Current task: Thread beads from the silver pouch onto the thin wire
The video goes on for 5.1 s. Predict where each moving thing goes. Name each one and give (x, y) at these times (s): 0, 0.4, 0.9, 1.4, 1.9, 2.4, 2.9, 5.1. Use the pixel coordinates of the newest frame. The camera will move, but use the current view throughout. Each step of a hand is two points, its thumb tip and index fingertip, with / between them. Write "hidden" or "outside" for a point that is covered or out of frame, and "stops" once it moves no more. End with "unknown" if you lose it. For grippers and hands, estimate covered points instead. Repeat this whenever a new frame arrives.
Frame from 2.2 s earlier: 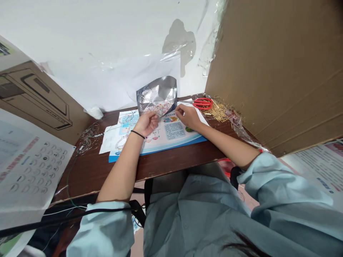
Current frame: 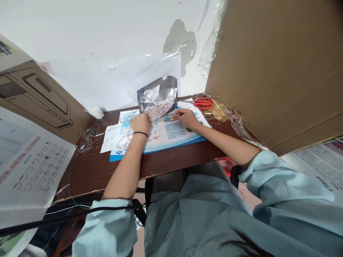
left hand: (147, 121)/(150, 121) (147, 120)/(151, 116) (154, 118)/(155, 119) (151, 117)/(154, 119) (149, 113)/(151, 113) (153, 117)/(156, 118) (153, 113)/(155, 115) unknown

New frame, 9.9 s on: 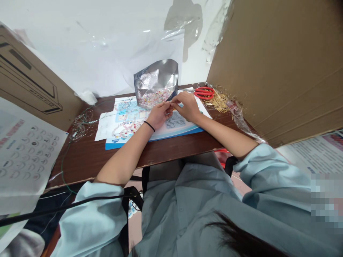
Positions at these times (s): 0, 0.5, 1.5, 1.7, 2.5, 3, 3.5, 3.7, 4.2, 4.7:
thin beading wire: (171, 104) (171, 103) (171, 102) (171, 102) (171, 103) (177, 103) (183, 100) stops
left hand: (170, 102)/(170, 106) (171, 101)/(170, 106) (172, 101)/(171, 106) (172, 101)/(171, 106) (169, 102)/(171, 106) (171, 111)/(173, 112) (179, 108)/(183, 109) (182, 107)/(185, 109) (166, 88)/(168, 88) unknown
right hand: (170, 102)/(172, 105) (170, 102)/(171, 104) (171, 102)/(171, 104) (171, 102)/(171, 106) (169, 100)/(173, 104) (181, 92)/(183, 96) (182, 96)/(184, 97) (182, 95)/(183, 97) (183, 94)/(182, 99) (186, 92)/(186, 97)

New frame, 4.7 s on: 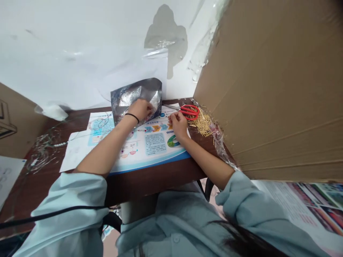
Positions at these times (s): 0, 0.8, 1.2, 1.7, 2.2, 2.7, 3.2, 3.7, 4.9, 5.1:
thin beading wire: (168, 119) (153, 124) (152, 125) (152, 128) stops
right hand: (172, 113)/(171, 117) (156, 122)/(156, 125) (155, 126)/(153, 128) (154, 126)/(153, 127) (153, 127)/(151, 128) (153, 127)/(152, 128) (153, 128)/(152, 132) stops

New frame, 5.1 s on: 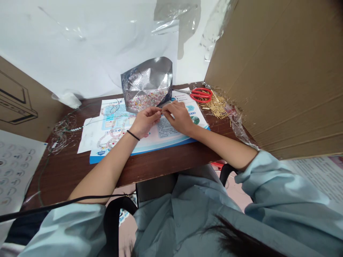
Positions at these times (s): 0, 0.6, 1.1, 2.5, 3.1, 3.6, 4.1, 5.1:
thin beading wire: (162, 110) (162, 109) (162, 109) (163, 109) (168, 103) (174, 111) (186, 102) (166, 97)
left hand: (164, 113)/(160, 111) (163, 113)/(160, 111) (163, 113)/(161, 111) (162, 111)/(159, 111) (146, 100)/(140, 107) (160, 134)/(154, 133) (171, 169)/(167, 162) (146, 95)/(145, 111)
right hand: (163, 110)/(162, 114) (163, 110)/(161, 114) (162, 110)/(161, 113) (158, 109)/(163, 114) (176, 98)/(177, 100) (184, 97)/(182, 97) (188, 91)/(188, 93) (175, 98)/(174, 100)

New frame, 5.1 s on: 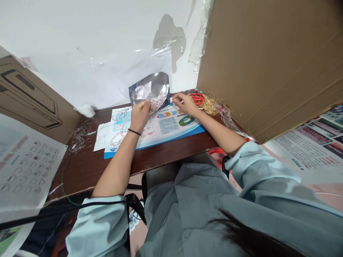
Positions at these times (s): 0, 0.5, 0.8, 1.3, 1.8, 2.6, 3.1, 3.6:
thin beading wire: (165, 100) (159, 109) (165, 105) (166, 100) (163, 97) (162, 111) (161, 109) (162, 105)
left hand: (150, 98)/(150, 111) (162, 103)/(156, 114) (162, 108)/(156, 114) (119, 94)/(122, 105) (139, 99)/(135, 107) (166, 111)/(166, 119) (152, 104)/(148, 110) (152, 99)/(147, 109)
right hand: (173, 101)/(172, 103) (159, 113)/(159, 113) (169, 93)/(170, 97) (178, 96)/(179, 99) (171, 90)/(172, 94) (165, 110)/(161, 113) (168, 107)/(166, 111) (168, 105)/(166, 106)

